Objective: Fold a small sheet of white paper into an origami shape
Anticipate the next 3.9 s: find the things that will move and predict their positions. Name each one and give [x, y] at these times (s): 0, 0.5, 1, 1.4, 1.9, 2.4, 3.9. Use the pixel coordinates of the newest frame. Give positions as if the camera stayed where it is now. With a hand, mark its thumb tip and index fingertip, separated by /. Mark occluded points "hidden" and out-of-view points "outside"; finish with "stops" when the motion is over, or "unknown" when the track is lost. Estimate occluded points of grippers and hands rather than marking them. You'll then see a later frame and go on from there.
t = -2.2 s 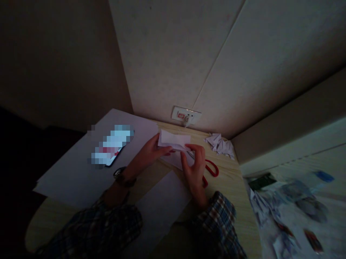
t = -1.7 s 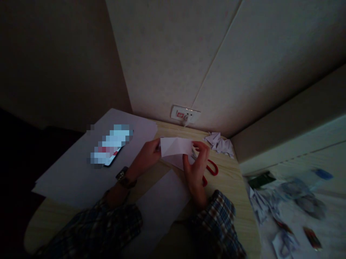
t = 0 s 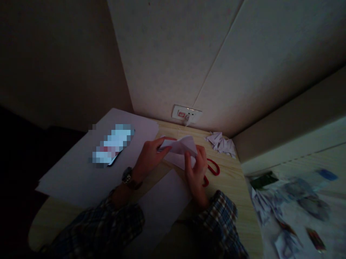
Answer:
small folded white origami paper: [180, 145] [182, 145] [182, 140] [183, 138] [184, 145] [178, 150] [181, 156]
left hand: [172, 147]/[175, 141] [174, 147]/[179, 140] [173, 146]/[171, 137] [172, 145]/[171, 139] [176, 149]/[176, 144] [175, 149]/[170, 141] [176, 148]/[179, 148]

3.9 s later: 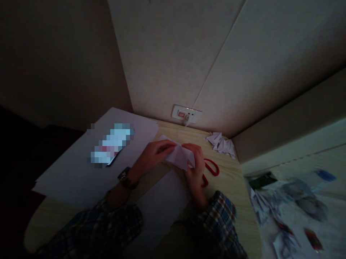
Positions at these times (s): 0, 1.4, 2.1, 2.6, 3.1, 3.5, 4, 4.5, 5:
small folded white origami paper: [181, 156] [183, 160] [176, 148] [177, 147] [177, 144] [175, 146] [174, 148] [178, 146] [180, 148]
left hand: [176, 148]/[179, 148] [179, 153]/[181, 148] [174, 147]/[172, 140] [174, 146]/[172, 137] [174, 144]/[169, 140] [176, 147]/[168, 140] [174, 145]/[166, 139] [173, 142]/[171, 139] [174, 145]/[173, 140]
right hand: [184, 156]/[181, 149] [185, 160]/[180, 152] [180, 155]/[188, 145] [176, 153]/[172, 156] [176, 153]/[173, 159] [175, 154]/[172, 161] [174, 154]/[170, 156] [178, 154]/[173, 157] [176, 155]/[172, 153]

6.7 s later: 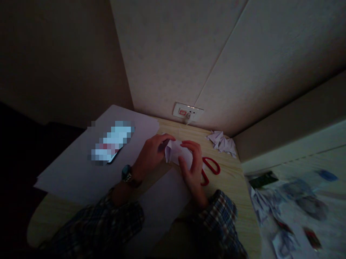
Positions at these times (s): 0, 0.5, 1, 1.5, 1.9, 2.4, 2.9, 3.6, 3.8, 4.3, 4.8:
left hand: [168, 148]/[176, 142] [172, 144]/[176, 143] [179, 148]/[178, 149] [180, 146]/[177, 149] [176, 143]/[175, 146] [174, 141]/[171, 145] [173, 141]/[172, 144] [174, 145]/[171, 151] [176, 147]/[170, 153] [175, 146]/[171, 155] [176, 149]/[168, 157]
right hand: [179, 155]/[180, 147] [185, 156]/[179, 145] [187, 163]/[178, 150] [184, 160]/[176, 150] [181, 159]/[173, 146] [188, 156]/[179, 147] [178, 151]/[176, 153] [180, 150]/[176, 153] [181, 150]/[178, 153] [184, 150]/[181, 154] [181, 150]/[179, 157]

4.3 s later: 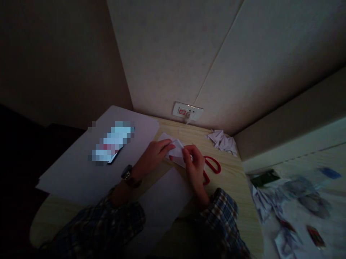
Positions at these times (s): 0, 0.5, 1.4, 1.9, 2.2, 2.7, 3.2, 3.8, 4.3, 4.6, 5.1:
small folded white origami paper: [177, 150] [176, 154] [176, 160] [177, 159] [179, 158] [180, 156] [175, 158] [174, 161] [175, 159] [175, 155] [175, 152]
left hand: [175, 145]/[171, 154] [176, 148]/[168, 156] [177, 152]/[171, 162] [174, 148]/[171, 159] [175, 148]/[173, 157] [172, 144]/[175, 148] [173, 143]/[175, 145] [176, 145]/[171, 150] [176, 150]/[172, 147] [174, 145]/[173, 144] [173, 141]/[170, 139]
right hand: [184, 149]/[181, 153] [181, 149]/[179, 156] [180, 151]/[179, 159] [183, 150]/[180, 158] [186, 149]/[183, 157] [188, 148]/[187, 158] [182, 152]/[184, 164] [181, 154]/[183, 165] [182, 152]/[182, 164] stops

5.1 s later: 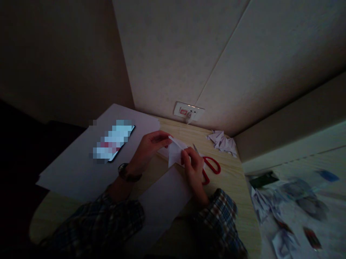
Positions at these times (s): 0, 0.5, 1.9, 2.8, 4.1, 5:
left hand: [175, 141]/[171, 138] [176, 140]/[170, 140] [175, 145]/[172, 146] [175, 144]/[174, 141] [177, 155]/[179, 143] [177, 158]/[180, 137]
right hand: [183, 151]/[182, 162] [182, 151]/[181, 161] [179, 150]/[177, 157] [181, 151]/[181, 150] [183, 152]/[185, 143] [177, 151]/[177, 152]

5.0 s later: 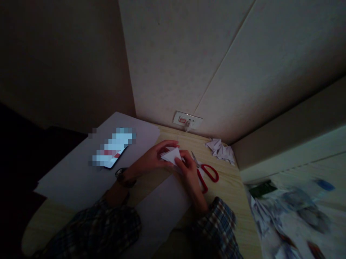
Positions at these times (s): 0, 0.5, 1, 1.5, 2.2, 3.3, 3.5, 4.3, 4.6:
small folded white origami paper: [172, 155] [174, 157] [176, 155] [178, 152] [177, 133] [177, 132] [174, 130] [177, 135] [182, 135]
left hand: [176, 166]/[179, 145] [176, 168]/[180, 148] [177, 161]/[172, 154] [179, 157]/[178, 152] [183, 135]/[179, 127] [180, 128]/[173, 123] [178, 125]/[171, 117] [181, 131]/[174, 118] [186, 132]/[180, 124]
right hand: [175, 158]/[176, 159] [175, 159]/[177, 160] [179, 157]/[180, 158] [184, 151]/[189, 151] [185, 130]/[189, 126] [195, 148]/[199, 116] [194, 147]/[191, 128] [197, 144]/[193, 137] [201, 138]/[200, 141]

